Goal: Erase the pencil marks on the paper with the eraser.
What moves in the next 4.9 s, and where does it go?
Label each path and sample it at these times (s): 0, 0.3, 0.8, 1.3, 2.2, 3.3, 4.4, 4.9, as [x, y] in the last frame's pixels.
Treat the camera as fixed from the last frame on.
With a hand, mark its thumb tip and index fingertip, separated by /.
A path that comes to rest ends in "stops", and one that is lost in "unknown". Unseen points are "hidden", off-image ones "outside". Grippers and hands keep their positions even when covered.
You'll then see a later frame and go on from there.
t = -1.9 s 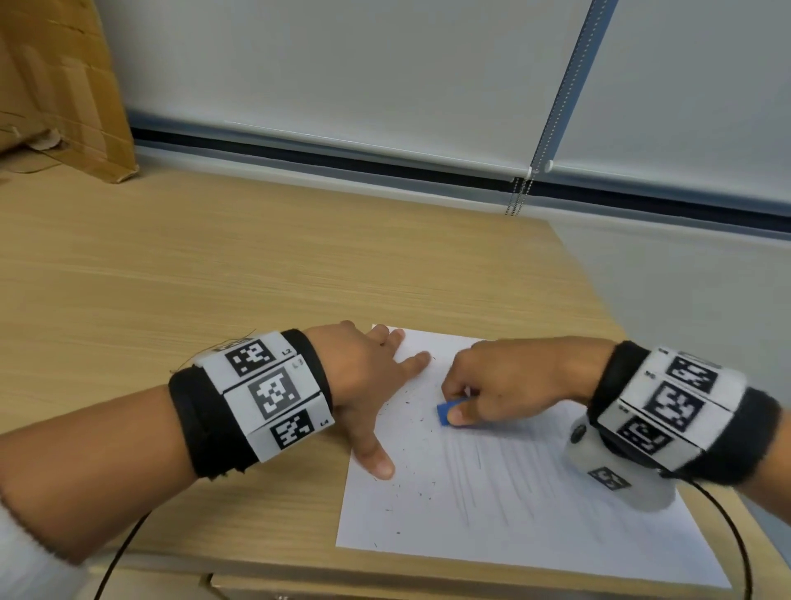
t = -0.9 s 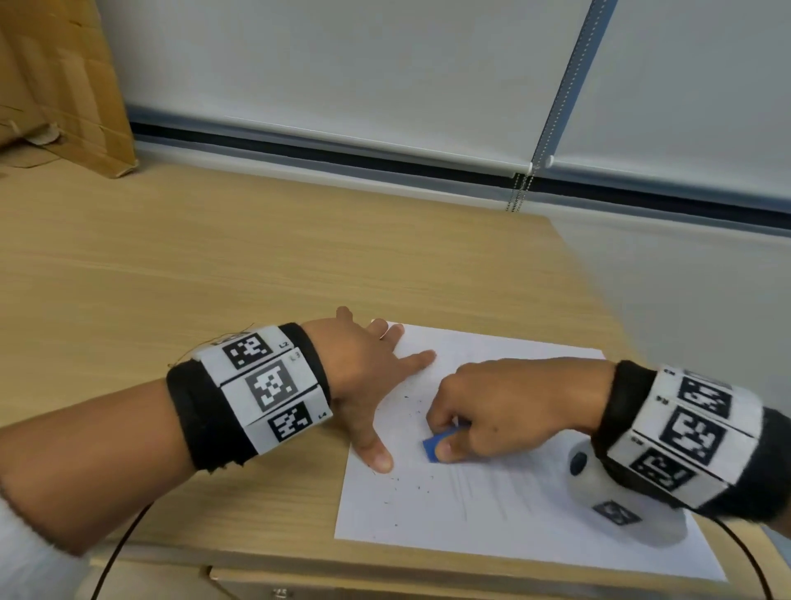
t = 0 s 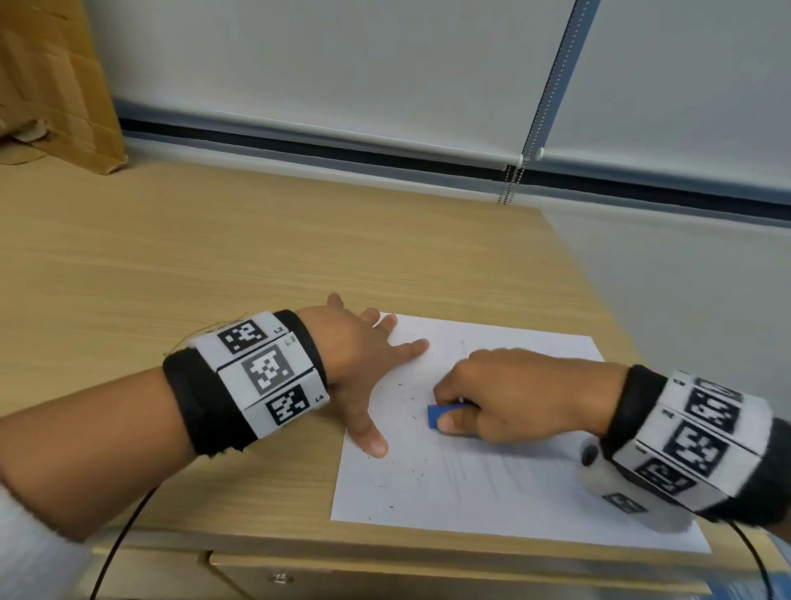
blue eraser: [441, 414] [441, 400] [417, 431] [393, 368] [441, 423] [435, 420] [543, 462] [553, 467]
left hand: [376, 454]/[426, 336] [376, 454]/[425, 336] [375, 454]/[426, 336] [380, 454]/[400, 329] [373, 456]/[422, 342] [413, 498]/[430, 353] [420, 487]/[432, 344] outside/[467, 493]
right hand: [438, 418]/[477, 418] [437, 401]/[477, 402] [414, 430]/[446, 432] [384, 374]/[404, 376] [435, 430]/[474, 426] [429, 426]/[461, 427] [522, 469]/[516, 456] [546, 484]/[532, 477]

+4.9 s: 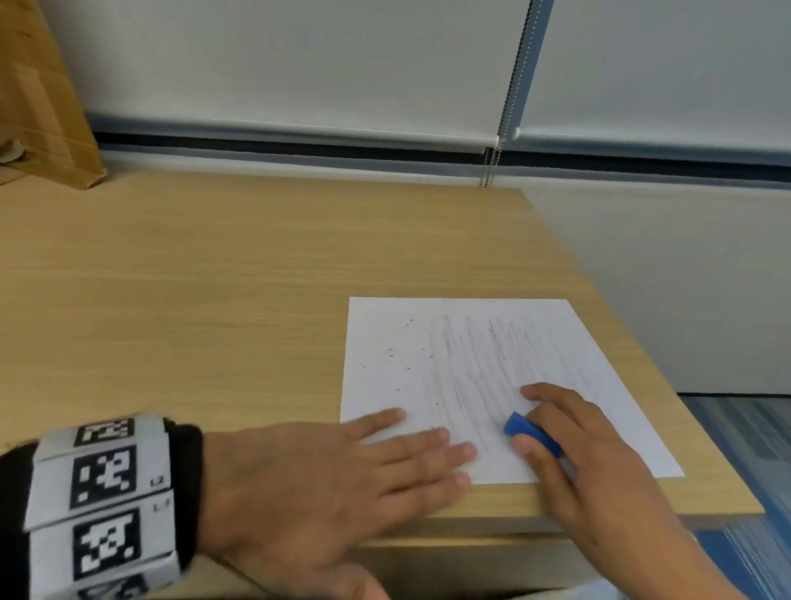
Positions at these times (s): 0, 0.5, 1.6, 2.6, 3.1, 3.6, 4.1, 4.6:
blue eraser: [531, 433] [534, 434] [539, 432] [540, 432] [539, 432] [510, 389] [379, 348] [382, 395]
left hand: [396, 584]/[451, 464] [421, 590]/[477, 452] [458, 393]/[438, 326] [410, 492]/[428, 391] [375, 465]/[385, 375] [364, 444]/[363, 335] [365, 445]/[366, 330] [366, 452]/[366, 329]
right hand: [524, 448]/[514, 445] [524, 446]/[519, 450] [525, 440]/[517, 448] [521, 433]/[519, 449] [527, 441]/[521, 451] [487, 394]/[507, 407] [363, 353]/[384, 354] [364, 401]/[387, 400]

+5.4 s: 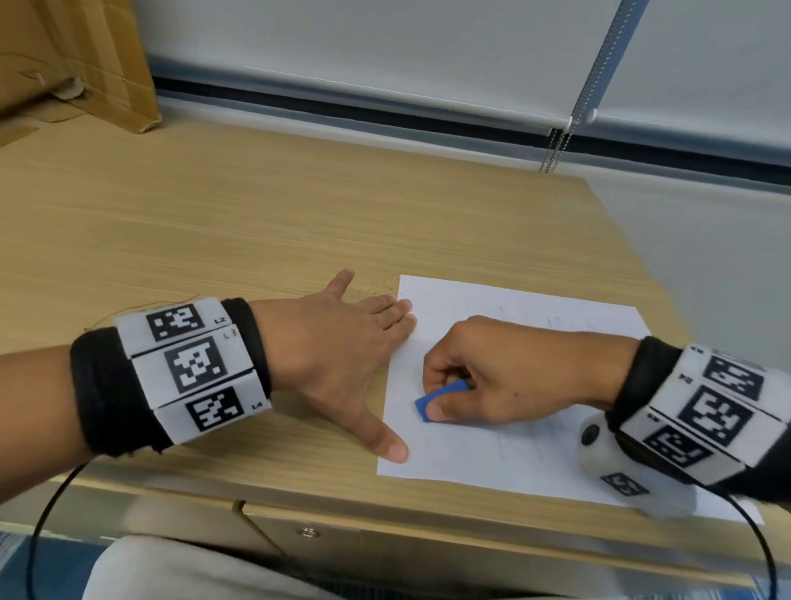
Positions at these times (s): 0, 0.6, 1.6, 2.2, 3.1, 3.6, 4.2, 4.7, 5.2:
blue eraser: [436, 400] [437, 412] [579, 433] [577, 434] [587, 402] [475, 296] [474, 307] [482, 297] [496, 299]
left hand: [405, 452]/[414, 311] [405, 452]/[416, 312] [448, 576]/[501, 434] [412, 463]/[414, 343] [462, 378]/[455, 301] [457, 380]/[444, 304] [455, 379]/[455, 293] [453, 378]/[459, 286] [453, 378]/[472, 290]
right hand: [416, 409]/[441, 411] [417, 422]/[439, 422] [554, 439]/[556, 433] [554, 440]/[555, 431] [565, 403]/[563, 398] [467, 294]/[483, 296] [466, 311]/[486, 310] [472, 303]/[491, 303] [485, 301]/[502, 303]

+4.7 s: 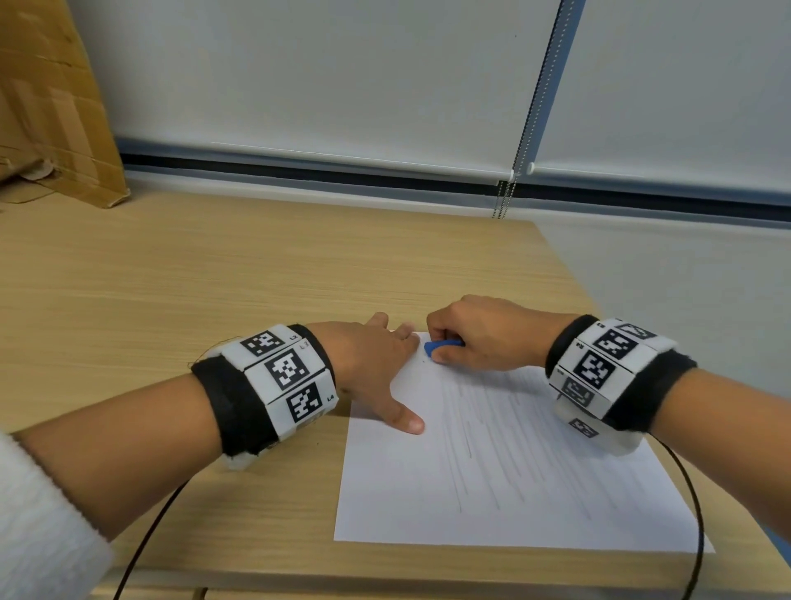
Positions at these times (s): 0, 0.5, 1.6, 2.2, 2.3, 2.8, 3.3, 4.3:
blue eraser: [440, 346] [453, 346] [454, 381] [456, 380] [455, 371] [450, 378] [447, 385] [448, 398]
left hand: [417, 430]/[419, 335] [417, 430]/[432, 339] [416, 432]/[433, 343] [417, 433]/[433, 341] [418, 432]/[434, 339] [417, 433]/[435, 341] [418, 432]/[434, 340] [419, 432]/[444, 346]
right hand: [431, 353]/[448, 351] [443, 350]/[459, 350] [447, 384]/[463, 384] [448, 384]/[464, 382] [446, 377]/[458, 373] [441, 386]/[458, 383] [437, 391]/[466, 394] [439, 397]/[480, 400]

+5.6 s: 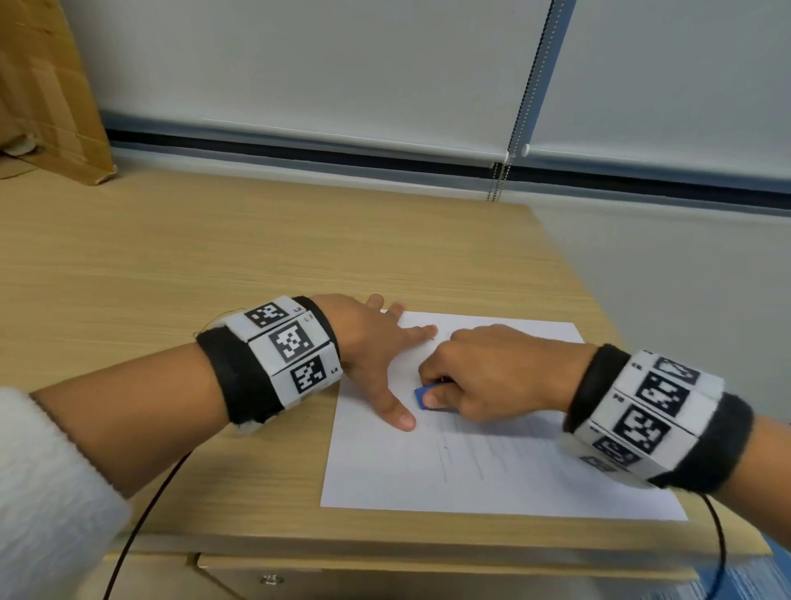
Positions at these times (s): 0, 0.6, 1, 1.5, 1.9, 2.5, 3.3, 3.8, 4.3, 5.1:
blue eraser: [428, 395] [430, 432] [412, 457] [431, 421] [449, 467] [451, 464] [442, 408] [446, 405] [447, 432] [455, 400]
left hand: [407, 430]/[435, 323] [390, 482]/[406, 357] [391, 483]/[404, 356] [386, 488]/[412, 363] [381, 487]/[424, 353] [381, 489]/[424, 352] stops
right hand: [420, 395]/[451, 399] [423, 434]/[456, 433] [404, 457]/[440, 453] [426, 424]/[457, 423] [444, 466]/[474, 460] [444, 464]/[481, 458] [432, 410]/[473, 408] [442, 408]/[478, 405] [438, 437]/[478, 433] [450, 400]/[484, 395]

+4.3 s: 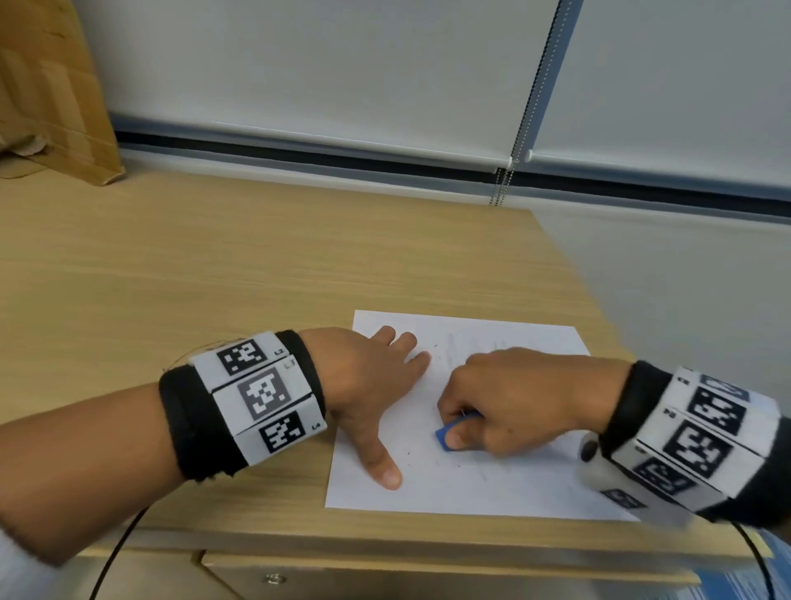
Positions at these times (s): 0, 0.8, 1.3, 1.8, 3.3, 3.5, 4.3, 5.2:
blue eraser: [451, 433] [459, 401] [446, 363] [445, 372] [469, 434] [448, 385] [459, 417] [576, 451]
left hand: [386, 483]/[426, 351] [385, 484]/[423, 351] [417, 445]/[421, 356] [409, 445]/[429, 335] [409, 446]/[432, 333] [410, 444]/[432, 333] [408, 444]/[433, 332] outside/[534, 471]
right hand: [442, 437]/[482, 434] [454, 401]/[488, 397] [442, 362]/[475, 366] [438, 369]/[475, 371] [462, 432]/[505, 428] [438, 383]/[476, 385] [454, 416]/[492, 419] [573, 457]/[547, 453]

